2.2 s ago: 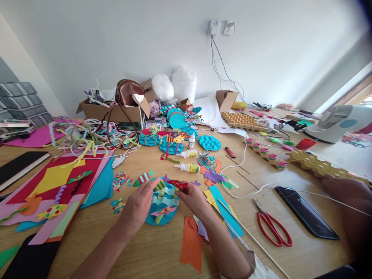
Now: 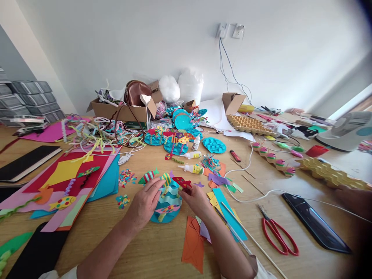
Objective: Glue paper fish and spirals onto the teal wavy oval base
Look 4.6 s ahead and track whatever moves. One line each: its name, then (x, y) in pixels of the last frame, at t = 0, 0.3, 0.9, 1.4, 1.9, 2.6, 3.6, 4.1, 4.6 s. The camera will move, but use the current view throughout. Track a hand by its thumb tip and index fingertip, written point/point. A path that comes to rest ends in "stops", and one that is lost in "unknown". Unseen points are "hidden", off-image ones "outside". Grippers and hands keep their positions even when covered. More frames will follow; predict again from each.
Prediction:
left hand: (158, 190)/(166, 181) (158, 190)/(166, 180) (157, 190)/(167, 182) (155, 190)/(165, 182) (156, 190)/(164, 183) (156, 188)/(163, 183) (158, 185)/(166, 181) (161, 184)/(167, 182) (160, 181)/(171, 180)
right hand: (180, 192)/(182, 195) (180, 192)/(182, 195) (181, 193)/(186, 196) (181, 194)/(185, 197) (180, 194)/(183, 197) (182, 197)/(188, 202) (182, 189)/(180, 187) (180, 188)/(177, 187) (178, 187)/(175, 188)

